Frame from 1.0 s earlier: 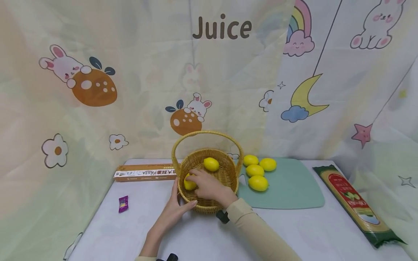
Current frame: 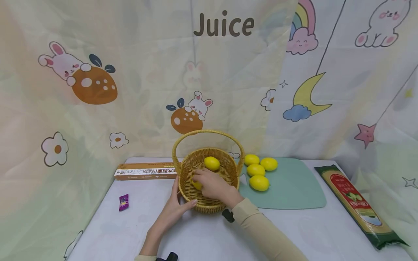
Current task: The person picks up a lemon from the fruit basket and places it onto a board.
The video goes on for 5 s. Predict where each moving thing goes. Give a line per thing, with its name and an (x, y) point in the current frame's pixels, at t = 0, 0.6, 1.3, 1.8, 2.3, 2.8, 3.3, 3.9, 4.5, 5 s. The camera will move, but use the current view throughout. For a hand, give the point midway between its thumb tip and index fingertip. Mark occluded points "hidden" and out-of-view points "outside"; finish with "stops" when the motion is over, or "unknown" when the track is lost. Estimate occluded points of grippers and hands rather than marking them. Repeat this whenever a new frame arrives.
yellow lemon: (198, 183) (209, 191) (213, 191) (224, 184) (237, 182) (253, 178) (269, 175) (275, 176) (272, 177) (273, 185)
right hand: (199, 186) (204, 191) (213, 192) (223, 185) (235, 183) (252, 179) (270, 175) (277, 176) (275, 177) (270, 175)

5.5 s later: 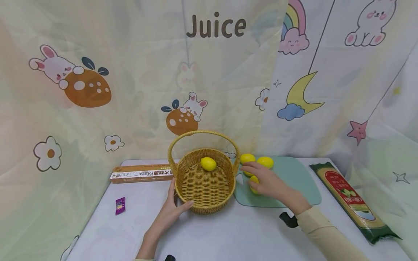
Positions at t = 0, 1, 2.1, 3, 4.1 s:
yellow lemon: (208, 164) (207, 163) (207, 163) (207, 168) (207, 190)
right hand: (245, 176) (208, 171) (207, 170) (207, 171) (206, 192)

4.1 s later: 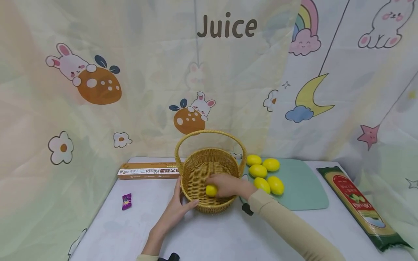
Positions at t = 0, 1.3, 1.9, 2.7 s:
yellow lemon: (212, 190) (232, 187) (254, 185) (281, 173)
right hand: (211, 192) (231, 189) (254, 188) (282, 172)

